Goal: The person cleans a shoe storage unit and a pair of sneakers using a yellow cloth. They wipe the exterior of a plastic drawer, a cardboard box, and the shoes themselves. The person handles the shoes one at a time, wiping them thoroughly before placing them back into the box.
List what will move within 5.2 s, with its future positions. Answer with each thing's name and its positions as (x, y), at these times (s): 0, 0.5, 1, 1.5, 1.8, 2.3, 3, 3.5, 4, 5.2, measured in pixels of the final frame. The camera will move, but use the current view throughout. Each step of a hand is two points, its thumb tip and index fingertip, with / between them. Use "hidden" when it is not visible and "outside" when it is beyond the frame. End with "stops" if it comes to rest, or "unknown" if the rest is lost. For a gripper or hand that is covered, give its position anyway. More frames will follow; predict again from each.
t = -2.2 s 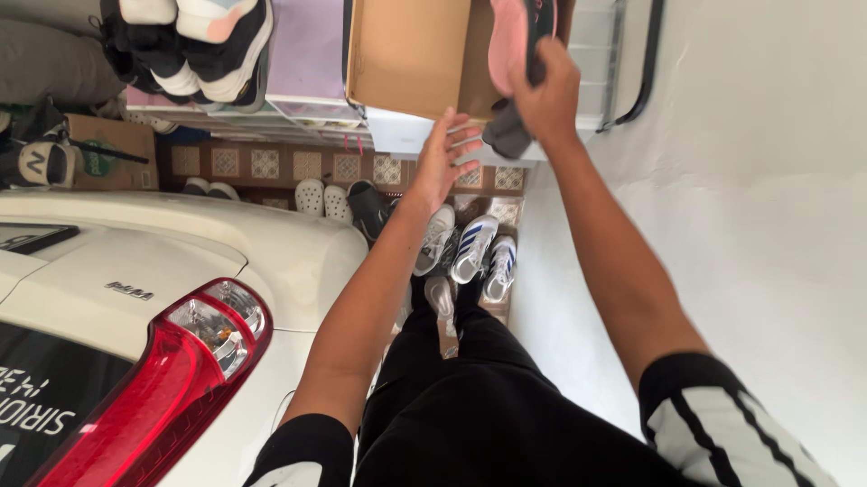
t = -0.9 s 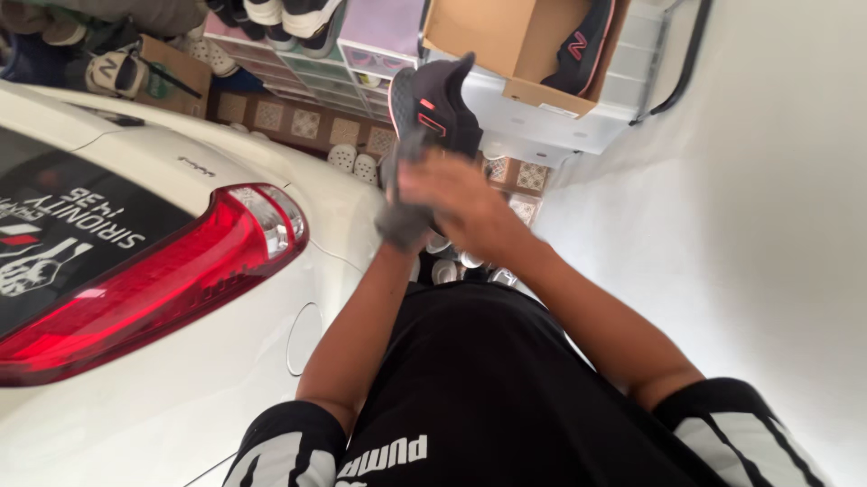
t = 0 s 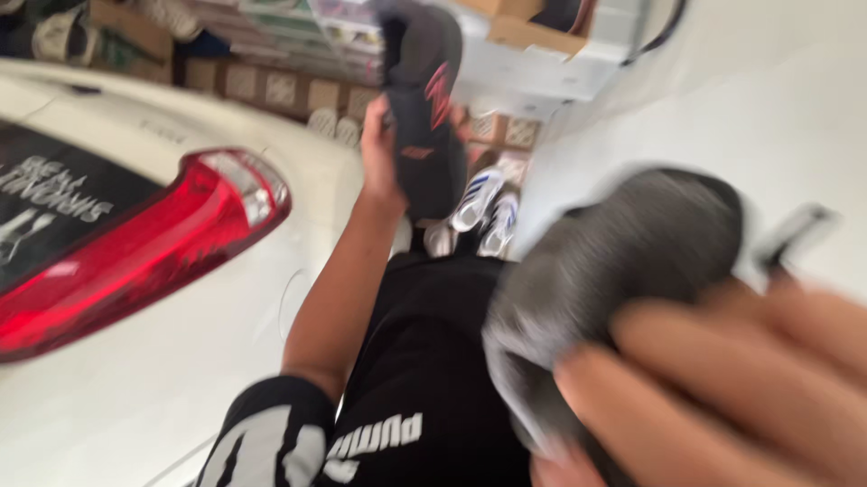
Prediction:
black sneaker with pink N logo: (427, 111) (441, 121) (438, 139) (437, 160) (444, 170) (470, 193) (442, 156) (427, 125) (433, 135) (446, 148)
grey and yellow cloth: (610, 284) (429, 194) (459, 133) (478, 101) (539, 110) (507, 115) (459, 145) (484, 166) (497, 179) (469, 154)
left hand: (392, 93)/(456, 99) (408, 122)/(448, 120) (403, 109)/(451, 114) (404, 133)/(454, 143) (418, 151)/(449, 153) (453, 174)/(468, 157) (412, 129)/(461, 135) (396, 109)/(441, 112) (399, 117)/(443, 118) (433, 129)/(465, 135)
right hand: (539, 296)/(535, 264) (434, 168)/(430, 141) (432, 167)/(448, 138) (469, 154)/(472, 125) (518, 124)/(516, 107) (492, 141)/(489, 119) (460, 168)/(459, 145) (477, 165)/(477, 159) (478, 154)/(479, 151) (479, 183)/(467, 167)

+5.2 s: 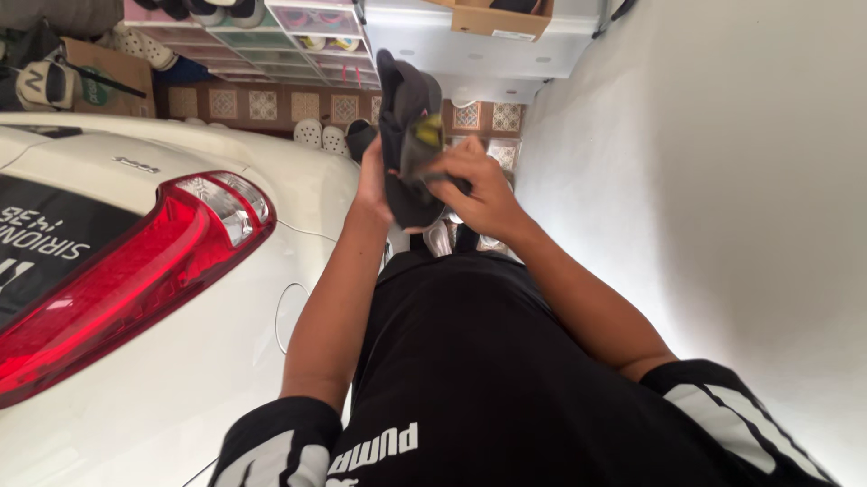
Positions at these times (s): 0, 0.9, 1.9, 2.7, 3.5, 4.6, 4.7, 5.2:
black sneaker with pink N logo: (408, 142) (432, 181) (436, 203) (358, 97) (393, 123) (397, 133) (397, 163) (442, 194)
grey and yellow cloth: (427, 146) (476, 92) (415, 121) (394, 140) (431, 112) (408, 142) (419, 113) (540, 170)
left hand: (393, 125)/(425, 126) (429, 146)/(464, 169) (427, 162)/(428, 139) (314, 113)/(365, 88) (339, 117)/(396, 96) (397, 117)/(435, 114) (405, 119)/(443, 127) (462, 158)/(482, 190)
right hand: (441, 173)/(427, 159) (475, 120)/(474, 94) (431, 165)/(414, 132) (403, 188)/(384, 158) (437, 161)/(434, 150) (422, 189)/(409, 173) (462, 144)/(457, 135) (520, 148)/(507, 109)

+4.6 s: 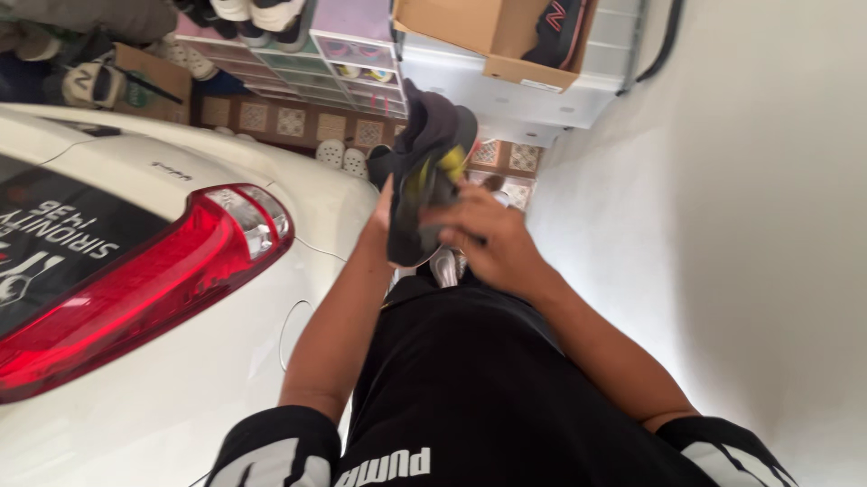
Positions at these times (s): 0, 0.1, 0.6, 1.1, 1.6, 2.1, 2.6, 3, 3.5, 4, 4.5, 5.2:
black sneaker with pink N logo: (423, 169) (419, 197) (460, 233) (489, 146) (503, 95) (469, 70) (485, 50) (533, 2) outside (526, 27) stops
black sneaker with pink N logo: (555, 30) (555, 30) (555, 30) (555, 30) (555, 30) (562, 12) (565, 9) (612, 44) (616, 132) (479, 145) (453, 196) (431, 172)
grey and yellow cloth: (436, 183) (449, 157) (558, 219) (579, 183) (568, 87) (554, 81) (547, 78) (594, 112) (614, 196) (571, 126) (476, 75) (478, 178)
left hand: (425, 154)/(460, 155) (431, 157)/(467, 168) (482, 199)/(499, 231) (508, 86)/(533, 127) (504, 88)/(494, 77) (470, 63)/(458, 53) (478, 40)/(472, 42) (538, 9)/outside (579, 19)/outside (454, 96)/(488, 106) (418, 153)/(454, 146) (389, 153)/(450, 164)
right hand: (444, 228)/(434, 211) (487, 189)/(482, 180) (540, 196)/(530, 158) (549, 162)/(581, 93) (565, 37)/(588, 24) (540, 42)/outside (543, 22)/outside (631, 52)/(643, 33) (641, 155)/(661, 115) (557, 119)/(570, 84) (468, 147)/(440, 122) (503, 182)/(477, 178)

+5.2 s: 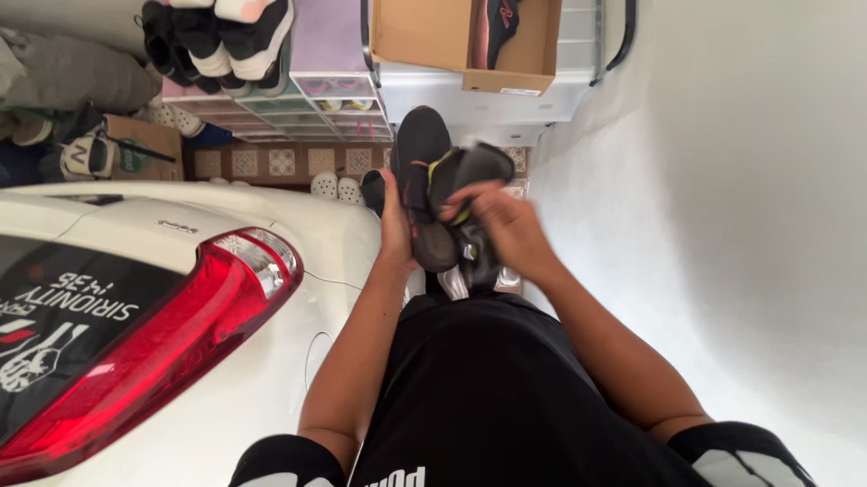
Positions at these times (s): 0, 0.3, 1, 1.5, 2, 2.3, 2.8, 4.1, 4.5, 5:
black sneaker with pink N logo: (496, 27) (496, 27) (496, 27) (496, 27) (496, 27) (496, 27) (496, 27) (496, 27) (496, 27) (502, 7)
black sneaker with pink N logo: (424, 187) (442, 199) (420, 179) (425, 192) (433, 188) (473, 226) (472, 199) (451, 131) (493, 87) (553, 8)
grey and yellow cloth: (470, 183) (465, 139) (490, 249) (468, 271) (459, 226) (489, 186) (539, 164) (504, 181) (528, 216) (548, 94)
left hand: (382, 174)/(442, 175) (405, 174)/(452, 178) (371, 169)/(415, 150) (373, 181)/(421, 162) (390, 180)/(441, 170) (424, 183)/(452, 208) (423, 170)/(464, 180) (403, 128)/(433, 116) (445, 79)/(504, 87) (502, 43)/(481, 20)
right hand: (494, 183)/(470, 183) (478, 156)/(464, 140) (514, 212)/(497, 208) (487, 264)/(484, 256) (475, 223)/(456, 202) (505, 172)/(493, 151) (548, 144)/(542, 127) (511, 178)/(501, 170) (522, 155)/(527, 118) (549, 36)/(574, 12)

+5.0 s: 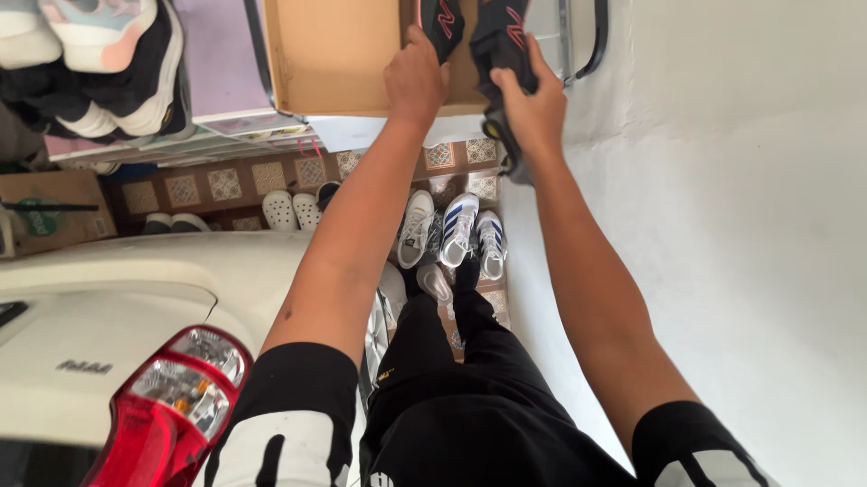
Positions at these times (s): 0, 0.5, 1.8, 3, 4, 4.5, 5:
black sneaker with pink N logo: (439, 24) (427, 7) (476, 48) hidden hidden hidden hidden
black sneaker with pink N logo: (501, 41) (472, 21) hidden hidden hidden hidden hidden
grey and yellow cloth: (508, 142) (526, 137) (495, 207) (538, 299) outside outside (501, 440)
brown cardboard shoebox: (386, 57) (386, 57) (456, 51) (513, 47) (522, 50) stops
left hand: (445, 65)/(415, 40) (431, 55)/(410, 17) (405, 114)/(386, 88) (502, 67)/(452, 77) outside/(569, 474) outside/(554, 473) (531, 444)/(530, 419)
right hand: (501, 74)/(529, 34) (464, 60)/(500, 16) (515, 145)/(522, 133) (555, 244)/(547, 234) outside/(542, 481) outside (525, 454)/(515, 436)

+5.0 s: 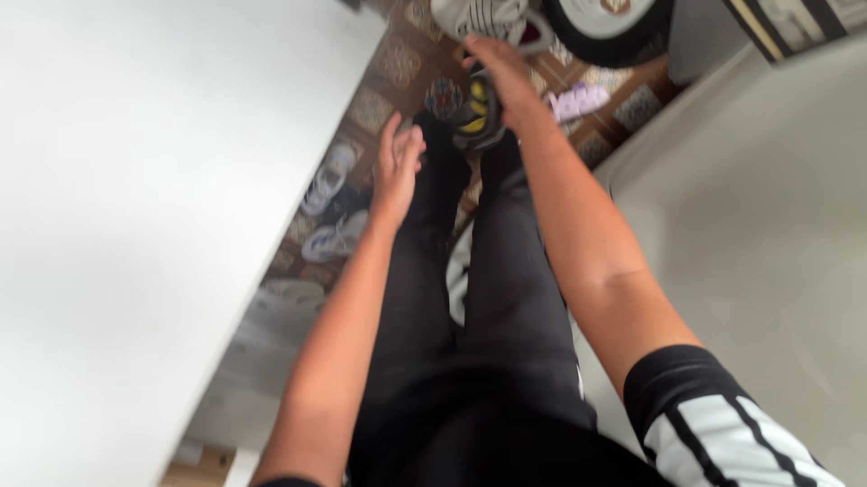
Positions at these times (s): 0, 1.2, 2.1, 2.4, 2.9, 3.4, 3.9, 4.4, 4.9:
grey and yellow cloth: (478, 108) (579, 170) outside outside outside outside outside outside outside
dark grey shoebox: hidden (459, 127) outside outside outside outside outside outside outside
left hand: (416, 134)/(399, 115) (379, 187)/(415, 196) outside outside outside outside outside outside outside
right hand: (472, 41)/(472, 40) (494, 116)/(536, 83) outside outside outside outside outside outside outside

